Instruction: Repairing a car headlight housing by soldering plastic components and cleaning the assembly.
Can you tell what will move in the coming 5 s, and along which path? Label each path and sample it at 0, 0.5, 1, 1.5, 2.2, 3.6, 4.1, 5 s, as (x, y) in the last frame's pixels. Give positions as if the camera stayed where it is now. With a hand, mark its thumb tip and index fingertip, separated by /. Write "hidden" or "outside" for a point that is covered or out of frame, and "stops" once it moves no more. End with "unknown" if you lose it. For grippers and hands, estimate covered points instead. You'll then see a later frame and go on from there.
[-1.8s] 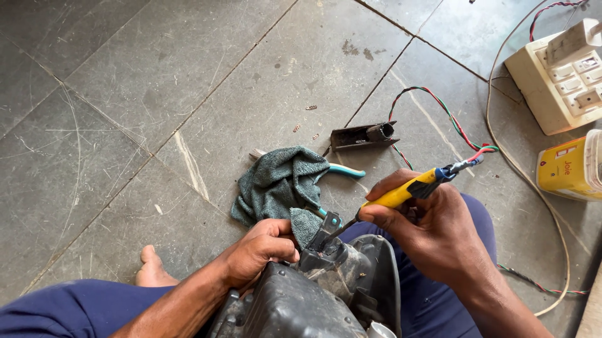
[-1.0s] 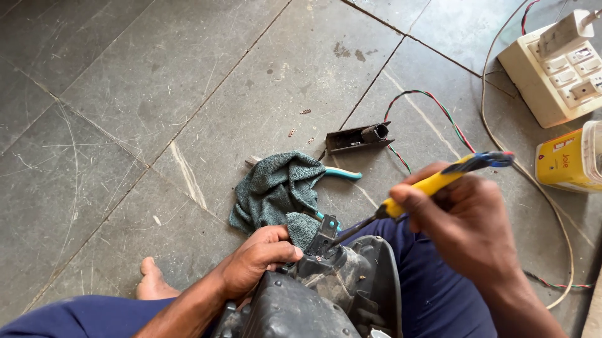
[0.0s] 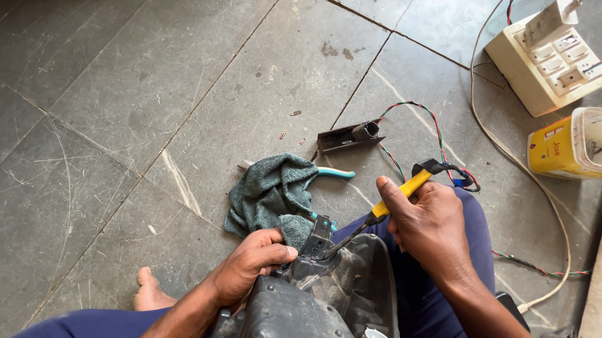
left hand: (293, 250)/(308, 253) (291, 251)/(304, 254) (291, 251)/(300, 254) (288, 249)/(297, 253) (289, 252)/(304, 252) (285, 248)/(296, 252) (285, 247)/(291, 253) (286, 246)/(296, 249)
right hand: (382, 181)/(391, 215) (382, 188)/(392, 223) (380, 192)/(387, 219) stops

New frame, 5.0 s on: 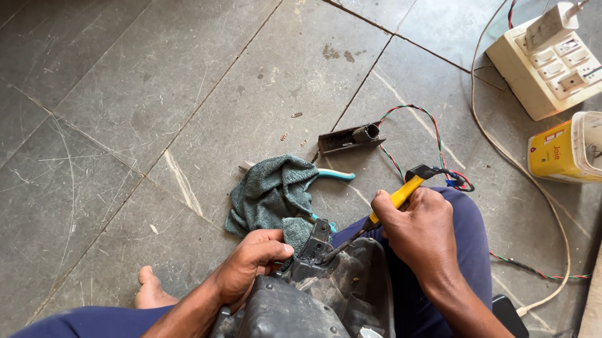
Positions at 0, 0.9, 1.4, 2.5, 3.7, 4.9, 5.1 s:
yellow soldering iron: (391, 203) (394, 199) (396, 225) (388, 210) (381, 209) stops
left hand: (287, 247)/(297, 250) (289, 247)/(287, 259) (290, 246)/(286, 257) (294, 261)/(308, 255) (292, 265)/(309, 257) stops
right hand: (378, 194)/(387, 220) (380, 188)/(386, 208) (377, 239)/(376, 226) (361, 234)/(363, 220) (356, 231)/(359, 218) stops

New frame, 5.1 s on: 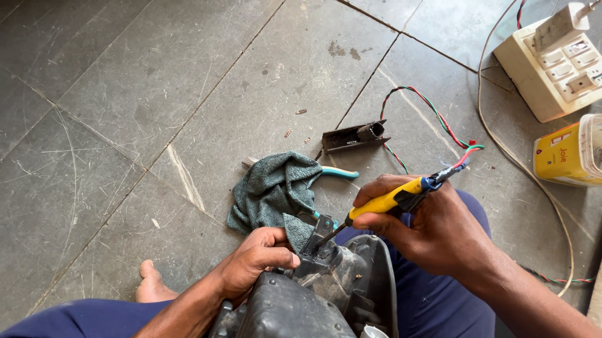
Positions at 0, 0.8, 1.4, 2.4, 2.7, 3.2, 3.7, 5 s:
yellow soldering iron: (383, 204) (414, 223) (417, 229) (412, 225) (412, 225) (422, 235) (425, 274) (432, 268)
right hand: (357, 226)/(360, 213) (403, 226)/(399, 218) (405, 225)/(402, 228) (396, 216)/(401, 241) (397, 218)/(401, 240) (413, 225)/(408, 231) (402, 264)/(407, 255) (416, 258)/(417, 251)

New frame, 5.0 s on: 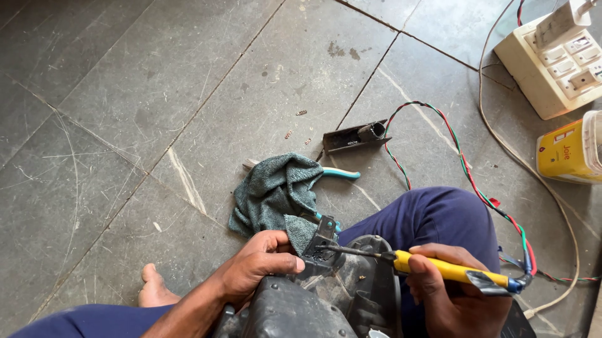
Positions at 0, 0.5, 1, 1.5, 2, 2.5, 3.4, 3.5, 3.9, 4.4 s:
yellow soldering iron: (433, 268) (421, 245) (415, 227) (429, 249) (428, 239) (424, 231) (536, 104) (496, 88) (439, 96) (440, 97)
black plastic headlight housing: (313, 300) (311, 300) (313, 300) (318, 293) (318, 293) (318, 293) (316, 287) (311, 285) (310, 284) (315, 287)
left hand: (298, 264)/(312, 258) (297, 264)/(310, 259) (297, 264)/(313, 258) (283, 215)/(293, 231) (278, 212)/(287, 207) (293, 214)/(302, 203) (319, 257)/(303, 243) (319, 256)/(304, 242) (314, 251)/(300, 236) (316, 250)/(304, 226)
right hand: (416, 257)/(417, 251) (412, 232)/(408, 241) (403, 214)/(406, 240) (418, 239)/(413, 239) (415, 235)/(410, 237) (413, 224)/(405, 231) (518, 91)/(511, 96) (481, 82)/(478, 86) (421, 93)/(423, 97) (423, 92)/(428, 95)

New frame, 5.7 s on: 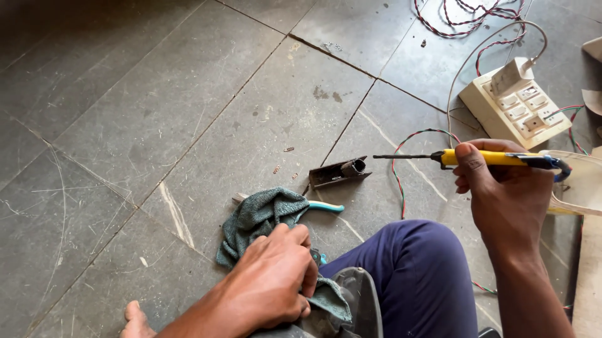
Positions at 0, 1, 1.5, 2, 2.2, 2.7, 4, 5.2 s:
yellow soldering iron: (475, 158) (396, 212) (382, 215) (379, 213) (374, 212) (365, 208) (354, 204) (371, 206)
black plastic headlight housing: (306, 319) (311, 317) (301, 316) (299, 316) (299, 316) (299, 315) (299, 315) (289, 317)
grey-green cloth: (262, 222) (269, 223) (258, 223) (255, 222) (255, 222) (254, 222) (253, 223) (245, 226)
left hand: (308, 316)/(304, 292) (280, 256)/(280, 257) (297, 255)/(305, 276) (296, 258)/(308, 275) (297, 261)/(306, 277) (295, 261)/(305, 276) (296, 261)/(304, 279) (286, 246)/(297, 279)
right hand: (461, 146)/(462, 144) (380, 219)/(379, 224) (364, 224)/(364, 227) (362, 225)/(361, 223) (357, 223)/(358, 221) (350, 220)/(352, 219) (335, 218)/(345, 218) (355, 217)/(357, 218)

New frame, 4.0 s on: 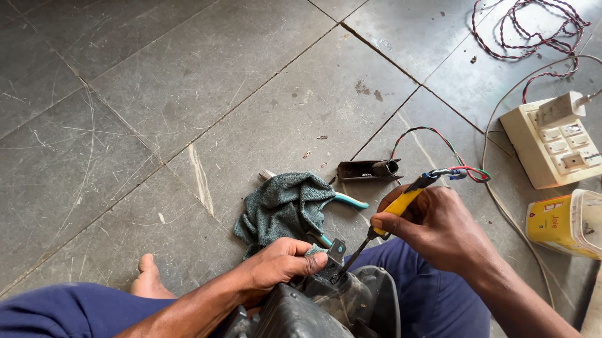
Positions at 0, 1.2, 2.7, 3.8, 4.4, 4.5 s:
yellow soldering iron: (395, 208) (413, 214) (405, 214) (414, 225) (398, 207) (392, 200)
left hand: (323, 254)/(327, 273) (318, 238)/(323, 272) (321, 240)/(325, 275) stops
right hand: (373, 218)/(382, 221) (395, 221)/(394, 224) (386, 226)/(387, 227) (393, 235)/(391, 235) (382, 218)/(383, 216) (375, 213)/(379, 212)

